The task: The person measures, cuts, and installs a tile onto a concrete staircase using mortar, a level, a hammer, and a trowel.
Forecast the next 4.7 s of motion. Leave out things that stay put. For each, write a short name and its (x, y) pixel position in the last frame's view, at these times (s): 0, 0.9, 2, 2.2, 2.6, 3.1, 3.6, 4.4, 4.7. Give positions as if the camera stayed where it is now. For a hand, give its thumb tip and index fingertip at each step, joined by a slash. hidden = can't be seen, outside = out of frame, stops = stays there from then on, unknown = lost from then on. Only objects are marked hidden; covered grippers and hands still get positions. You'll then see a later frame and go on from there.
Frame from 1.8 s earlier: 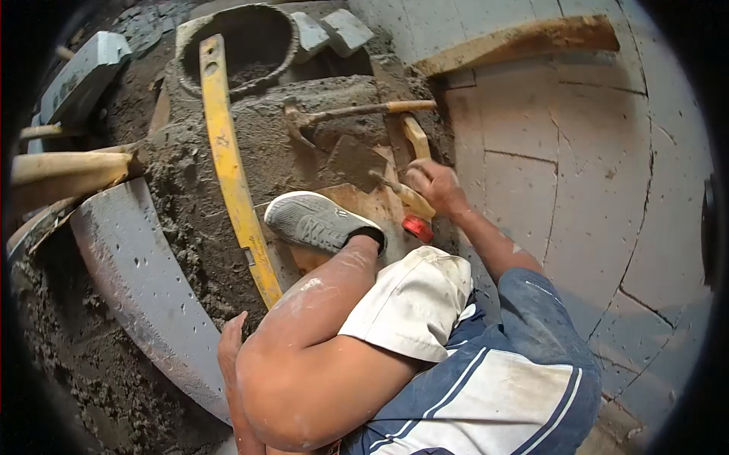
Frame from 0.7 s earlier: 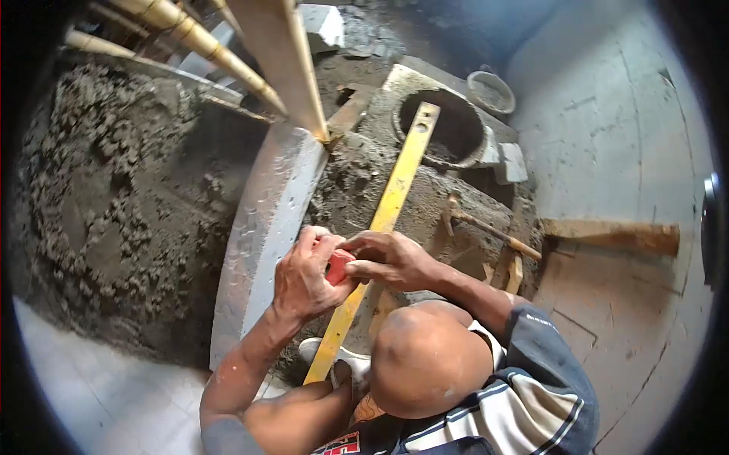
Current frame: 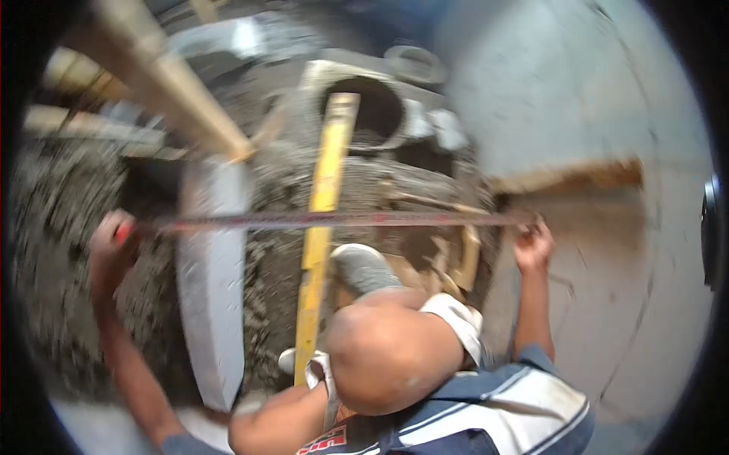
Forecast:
red tape measure: (123, 233) (186, 193) (214, 164) (235, 152) (236, 153) (159, 304) (180, 440) (177, 447) (153, 405)
left hand: (148, 224)/(136, 234) (193, 176)/(175, 175) (185, 177)/(184, 171) (190, 175)/(185, 169) (190, 183)/(188, 173) (171, 316)/(157, 307) (170, 437)/(168, 428) (460, 415)/(453, 406) (461, 416)/(451, 417)
right hand: (536, 216)/(533, 214) (558, 218)/(547, 214) (558, 215)/(548, 211) (557, 208)/(548, 203) (560, 217)/(551, 212) (491, 142)/(466, 133) outside/(163, 425) (158, 380)/(154, 374) (162, 385)/(160, 380)

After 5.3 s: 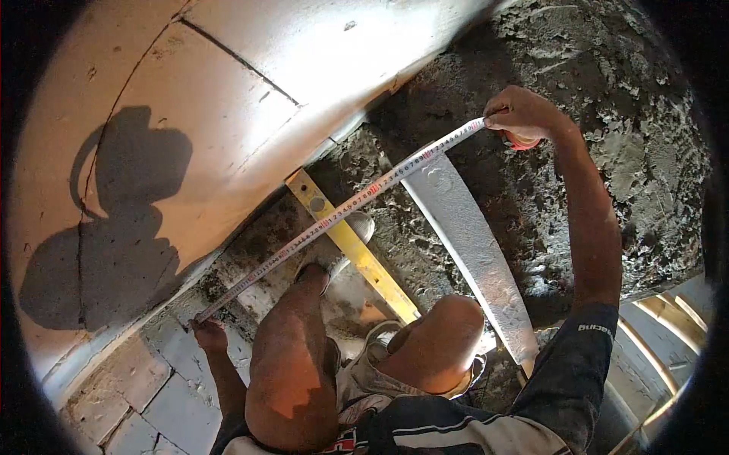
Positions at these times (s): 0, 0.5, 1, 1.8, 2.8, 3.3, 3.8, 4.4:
red tape measure: (523, 140) (528, 154) (508, 288) (492, 267) (481, 266) (480, 268) (482, 268) (468, 252)
long gray concrete block: (476, 245) (476, 245) (476, 245) (469, 227) (466, 228) (465, 228) (466, 227) (479, 245)
left hand: (189, 319)/(199, 317) (188, 318)/(199, 318) (215, 285)/(228, 283) (400, 189)/(424, 132) (408, 194)/(430, 151) (409, 187)/(428, 150) (403, 191)/(422, 141) (279, 242)/(280, 236)
right hand: (488, 125)/(489, 123) (500, 135)/(503, 133) (463, 266)/(470, 250) (507, 224)/(490, 231) (501, 225)/(489, 227) (500, 225)/(487, 227) (502, 229)/(490, 227) (425, 226)/(429, 216)

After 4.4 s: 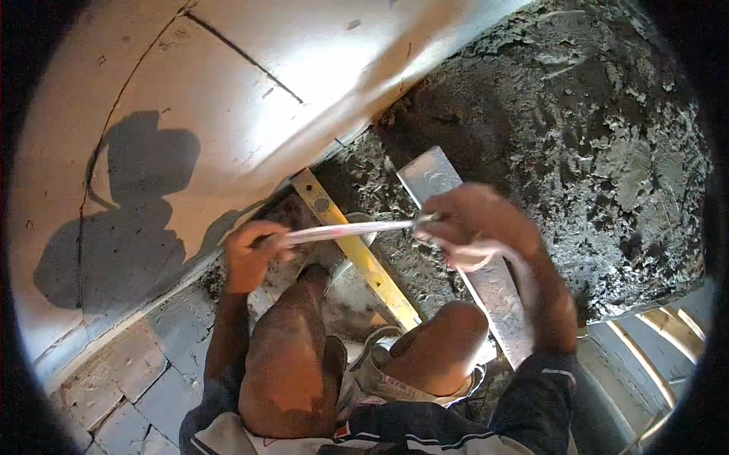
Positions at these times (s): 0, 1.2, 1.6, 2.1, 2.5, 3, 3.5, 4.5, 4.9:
red tape measure: (469, 257) (497, 164) (504, 161) (502, 160) (505, 161) (506, 164) (508, 169) (502, 327) (434, 339)
left hand: (280, 240)/(281, 234) (179, 335)/(183, 333) (175, 336)/(181, 334) (176, 337)/(180, 335) (175, 341)/(179, 339) (179, 344)/(184, 342) (183, 343)/(189, 339) (275, 199)/(290, 208) (545, 401)/(545, 349)
right hand: (426, 229)/(432, 219) (451, 149)/(473, 144) (459, 141)/(484, 143) (460, 140)/(482, 142) (461, 143)/(481, 141) (460, 144)/(483, 145) (465, 151)/(486, 151) (539, 343)/(538, 331) (524, 377)/(520, 365)

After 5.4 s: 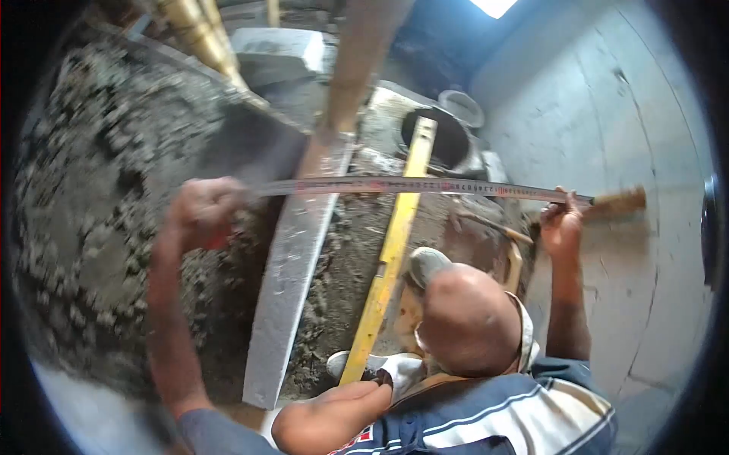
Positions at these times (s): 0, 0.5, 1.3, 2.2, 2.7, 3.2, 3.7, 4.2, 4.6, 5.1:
red tape measure: (216, 234) (247, 145) (272, 159) (417, 274) (463, 253) (474, 241) stops
claw hammer with wooden handle: (490, 224) (490, 224) (490, 224) (490, 224) (490, 224) (481, 222) (501, 170) (372, 233) (366, 235) (346, 225)
long gray concrete block: (293, 262) (293, 262) (293, 262) (293, 262) (293, 262) (292, 239) (299, 226) (296, 227) stops
left hand: (241, 193)/(245, 202) (289, 106)/(262, 125) (303, 123)/(280, 131) (441, 266)/(408, 233) (474, 254)/(465, 226) (340, 245)/(319, 186) (317, 252)/(269, 205) (316, 249)/(273, 219) stops
right hand: (570, 191)/(557, 189) (579, 243)/(570, 234) (592, 231)/(584, 226) (457, 242)/(445, 250) (493, 244)/(497, 235) (504, 231)/(505, 220) (516, 186)/(521, 184) (365, 230)/(364, 243) (353, 244)/(356, 250) (334, 230)/(336, 236)

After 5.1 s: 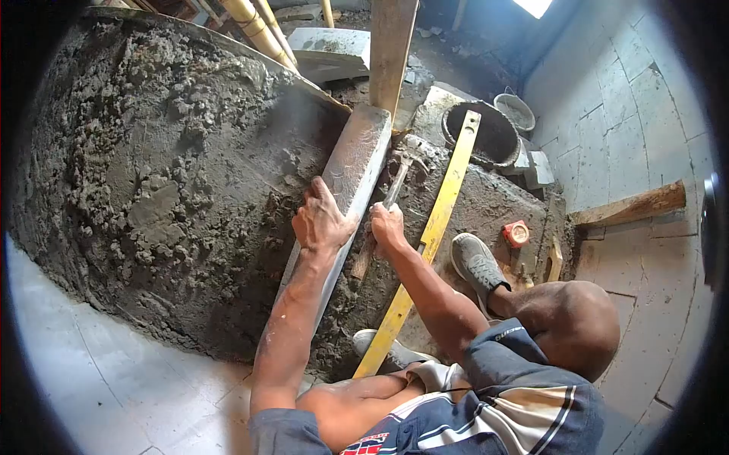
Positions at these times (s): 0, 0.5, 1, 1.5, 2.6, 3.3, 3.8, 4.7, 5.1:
claw hammer with wooden handle: (388, 202) (388, 207) (435, 135) (441, 144) (402, 219) (441, 170) (445, 110) (430, 142) (445, 186)
long gray concrete block: (338, 202) (340, 204) (339, 203) (340, 202) (320, 218) (287, 279) (316, 243) (316, 250) (312, 252)
left hand: (354, 215)/(315, 179) (351, 218)/(336, 155) (348, 216)/(335, 154) (349, 217)/(336, 155) (339, 213)/(335, 160) (245, 382)/(225, 352) (268, 347)/(255, 351) (269, 346)/(257, 351) (267, 351)/(253, 353)
right hand: (375, 204)/(377, 211) (371, 215)/(373, 218) (433, 164)/(436, 152) (441, 171)/(441, 164) (405, 210)/(392, 225) (434, 179)/(425, 191) (434, 156)/(437, 130) (427, 167)/(429, 149) (439, 195)/(430, 197)

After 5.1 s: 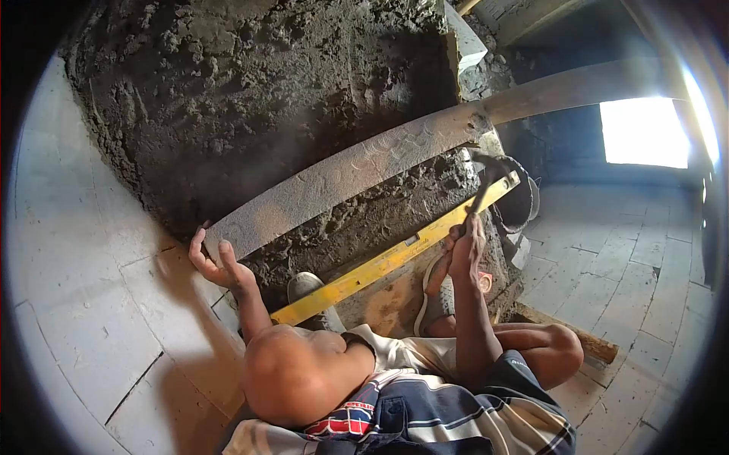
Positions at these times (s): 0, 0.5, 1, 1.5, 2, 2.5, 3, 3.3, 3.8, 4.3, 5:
claw hammer with wooden handle: (474, 210) (442, 209) (473, 209) (508, 278) (489, 282) stops
yellow spirit level: (396, 255) (396, 255) (396, 255) (396, 255) (396, 255) (392, 256) (387, 181) (385, 180) (386, 190) (390, 199) (384, 198)
long gray concrete block: (347, 173) (335, 180) (331, 181) (354, 169) (363, 165) stops
left hand: (223, 239)/(202, 231) (221, 244)/(199, 231) (212, 255)/(191, 229) (188, 264)/(196, 221) (297, 298)/(270, 284) (308, 329)/(283, 312) (225, 287)/(194, 278) (220, 279)/(195, 267) (225, 273)/(205, 261) (227, 248)/(210, 254) (220, 275)/(201, 264)
right hand: (475, 215)/(464, 210) (447, 210)/(434, 205) (463, 218)/(466, 224) (509, 293)/(512, 295) (506, 352)/(485, 341) (473, 221)/(467, 200) (497, 147)/(504, 121) (490, 142)/(498, 118) (486, 145)/(494, 114) stops

